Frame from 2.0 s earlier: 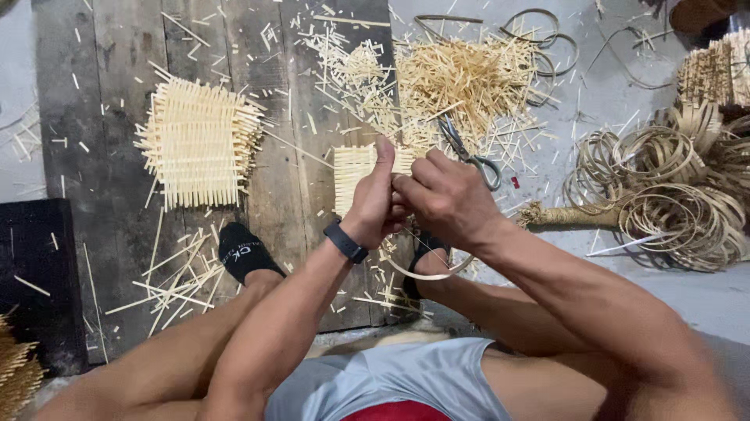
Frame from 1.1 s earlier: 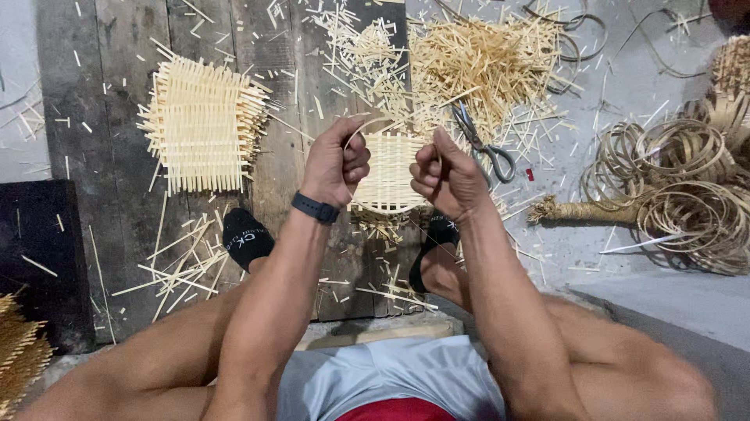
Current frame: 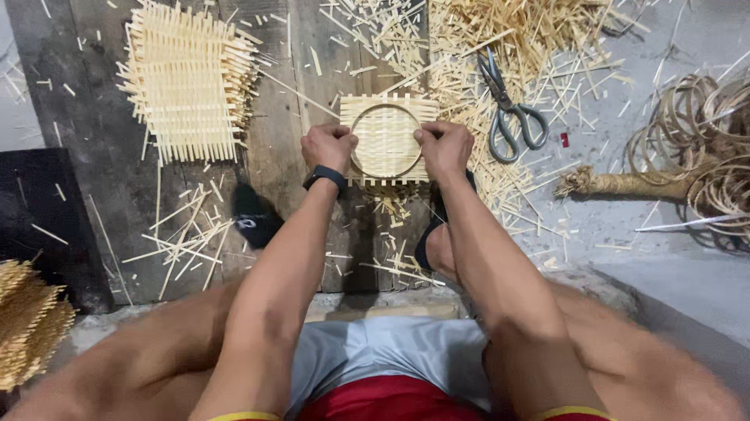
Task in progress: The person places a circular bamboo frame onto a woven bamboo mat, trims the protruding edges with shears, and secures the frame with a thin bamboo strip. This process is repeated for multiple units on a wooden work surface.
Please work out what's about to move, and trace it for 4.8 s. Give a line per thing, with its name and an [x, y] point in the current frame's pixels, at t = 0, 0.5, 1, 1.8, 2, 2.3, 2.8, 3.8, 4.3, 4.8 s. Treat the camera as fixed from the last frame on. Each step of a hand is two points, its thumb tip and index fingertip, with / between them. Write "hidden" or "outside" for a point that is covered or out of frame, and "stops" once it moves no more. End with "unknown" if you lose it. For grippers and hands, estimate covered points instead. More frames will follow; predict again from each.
thin bamboo ring: [386, 141] [388, 144] [388, 146] [396, 149] [395, 149] [392, 147] [391, 150] [380, 148] [400, 91] hidden
woven bamboo mat: [387, 139] [387, 139] [387, 139] [393, 135] [393, 133] [392, 131] [392, 138] [378, 138] [404, 94] hidden
round wooden mold with handle: hidden hidden hidden hidden hidden hidden hidden hidden [401, 143] [388, 135]
left hand: [352, 136]/[345, 129] [356, 138]/[349, 132] [355, 131]/[351, 131] [392, 112]/[391, 106] [391, 115]/[392, 106] [390, 111]/[387, 109] [390, 107]/[383, 113] [358, 124]/[356, 137] [382, 119]/[378, 98] [397, 162]/[380, 122]
right hand: [417, 131]/[424, 124] [418, 133]/[422, 128] [419, 134]/[422, 131] [383, 178]/[381, 195] [403, 142]/[409, 141] [400, 113]/[398, 107] [409, 124]/[412, 126] [355, 111]/[373, 115] [612, 95]/[622, 90] [504, 150]/[521, 125]

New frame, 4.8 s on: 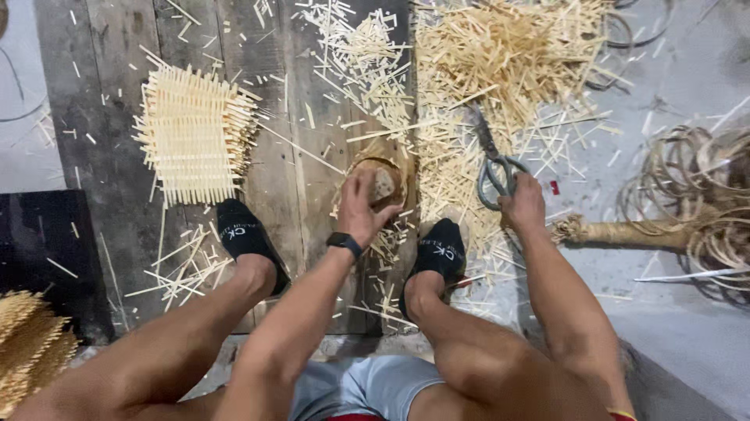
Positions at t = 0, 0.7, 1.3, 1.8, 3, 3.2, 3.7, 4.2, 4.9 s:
round wooden mold with handle: [379, 182] [373, 176] [377, 173] [391, 182] [394, 186] [395, 190] [391, 183] [387, 182] [392, 186]
large metal shears: [495, 160] [480, 193] [454, 206] [451, 187] [458, 186] [449, 184] [446, 181] [453, 185] [440, 179]
left hand: [388, 208]/[370, 171] [384, 204]/[369, 164] [396, 201]/[382, 169] [396, 207]/[399, 178] [391, 213]/[398, 182] [388, 209]/[401, 180] [390, 203]/[383, 163] [388, 205]/[390, 165] [400, 208]/[410, 179]
right hand: [496, 196]/[513, 173] [449, 206]/[451, 221] [453, 219]/[474, 212] [464, 206]/[482, 193] [473, 199]/[485, 186] [470, 198]/[480, 184] [456, 199]/[477, 187] [469, 199]/[480, 187] [460, 198]/[473, 182]

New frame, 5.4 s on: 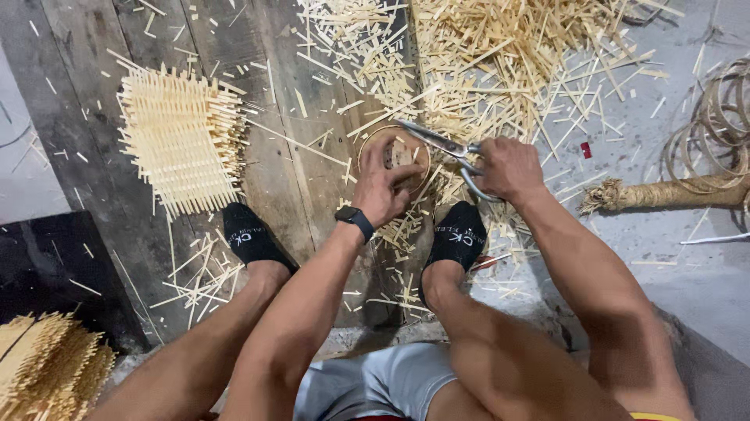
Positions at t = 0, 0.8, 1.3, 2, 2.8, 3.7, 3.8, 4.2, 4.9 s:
woven bamboo mat: hidden [400, 142] [414, 166] [397, 173] [411, 172] [350, 159] [284, 34] hidden hidden
round wooden mold with handle: [395, 159] [402, 171] [411, 193] [397, 171] [413, 191] [429, 180] [434, 174] [405, 169] [381, 160]
large metal shears: [459, 153] [504, 133] stops
left hand: [403, 194]/[418, 168] [384, 150]/[383, 140] [385, 177]/[396, 154] [375, 191]/[379, 180] [397, 180]/[392, 170] [330, 127]/[324, 119] [270, 81]/[279, 74] [377, 150]/[385, 155] [190, 170]/[193, 183]
right hand: [473, 167]/[485, 151] [420, 154]/[422, 138] [433, 170]/[436, 160] [427, 179]/[426, 179] [409, 197]/[420, 179] [441, 178]/[441, 192] [446, 175]/[444, 191] [432, 172]/[411, 174] [416, 168]/[412, 175]

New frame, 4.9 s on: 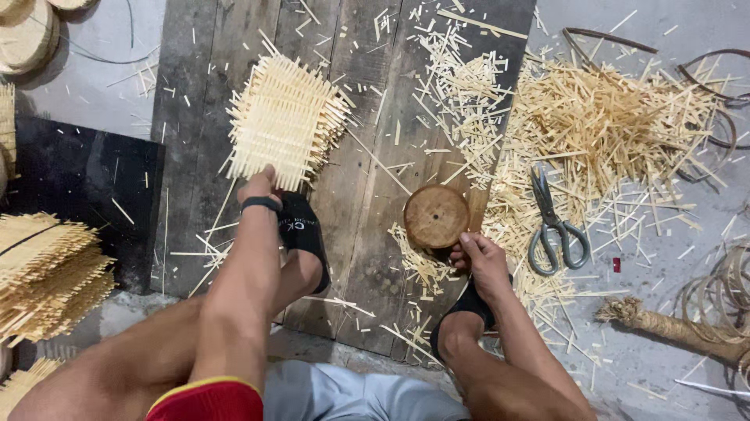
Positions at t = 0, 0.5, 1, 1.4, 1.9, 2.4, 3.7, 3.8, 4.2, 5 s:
woven bamboo mat: [277, 134] [435, 218] [435, 226] [437, 246] [444, 237] stops
bunch of bamboo rings: [715, 292] [715, 292] [715, 292] [715, 292] [715, 292] [687, 298] [674, 316] [668, 345] [615, 344] [615, 344]
thin bamboo ring: hidden hidden hidden hidden hidden hidden hidden hidden [630, 369] [665, 360]
left hand: [268, 160]/[261, 170] [401, 212]/[396, 200] [400, 217]/[392, 198] [373, 219]/[361, 195] [292, 197]/[267, 173] [278, 215]/[262, 196] [275, 215]/[268, 202] [282, 209]/[276, 198] [287, 190]/[279, 170] [423, 222]/[426, 203]
right hand: [465, 236]/[457, 240] [482, 228]/[481, 224] [457, 241]/[471, 242] [480, 251]/[489, 246] [662, 324]/outside [631, 318]/[649, 306] [633, 311]/[655, 301] [618, 340]/[635, 333] [608, 382]/[610, 378] [669, 376]/[655, 367]

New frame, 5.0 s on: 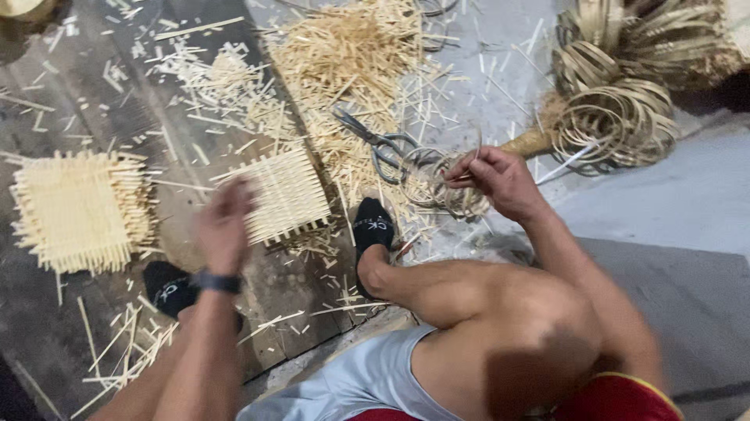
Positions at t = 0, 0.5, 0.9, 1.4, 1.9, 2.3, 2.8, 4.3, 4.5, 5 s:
woven bamboo mat: [279, 195] [279, 195] [279, 195] [279, 195] [279, 195] [279, 195] [279, 195] [279, 195] [279, 195] [284, 175]
thin bamboo ring: [464, 159] [336, 178] [305, 206] [279, 170] [263, 172] [267, 187] [281, 183] [285, 186] [286, 187] [293, 187]
left hand: [247, 192]/[243, 177] [284, 149]/[311, 150] [221, 125]/[250, 181] [197, 133]/[229, 150] [205, 137]/[214, 152] [222, 142]/[223, 164] [249, 183]/[244, 178] [255, 184]/[247, 183] [254, 186]/[248, 184] [272, 152]/[272, 146]
right hand: [472, 167]/[464, 169] [330, 156]/[320, 123] [262, 173]/[261, 164] [256, 142]/[264, 138] [284, 113]/[283, 144] [277, 130]/[303, 157] [309, 167]/[311, 163] [303, 166]/[308, 160] [303, 168]/[307, 161] [288, 209]/[293, 225]

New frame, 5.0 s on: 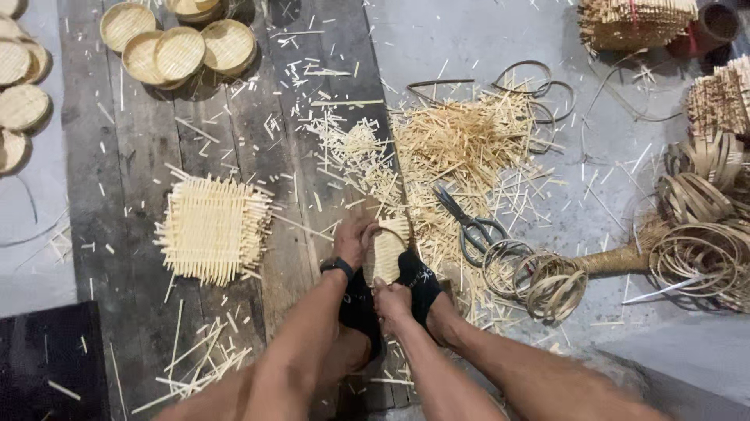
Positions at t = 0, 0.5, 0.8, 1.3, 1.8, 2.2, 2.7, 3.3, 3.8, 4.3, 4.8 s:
round wooden mold with handle: hidden hidden hidden hidden hidden hidden hidden hidden [384, 248] [370, 258] [375, 236]
large metal shears: [468, 222] [468, 222] [468, 222] [468, 222] [468, 222] [468, 222] [468, 222] [468, 222] [468, 222] [466, 225] [470, 242]
woven bamboo mat: [388, 249] [386, 253] [387, 253] [387, 253] [386, 255] [383, 259] [380, 264] [373, 260] hidden hidden hidden
left hand: [377, 222]/[377, 217] [377, 224]/[376, 219] [376, 223]/[377, 220] [376, 224]/[375, 220] [374, 227]/[375, 225] [375, 223]/[372, 225] [364, 217]/[346, 210] [345, 233]/[346, 244] [380, 235]/[374, 215] [386, 283]/[370, 257] [385, 257]/[387, 224]
right hand: [372, 273]/[373, 290] [373, 276]/[373, 291] [367, 278]/[369, 291] [369, 279]/[372, 290] [369, 281]/[374, 287] [390, 229]/[395, 237] [359, 213]/[367, 215] [347, 231]/[364, 232] [499, 197]/[508, 194] [472, 248]/[482, 233] [471, 269]/[471, 259]

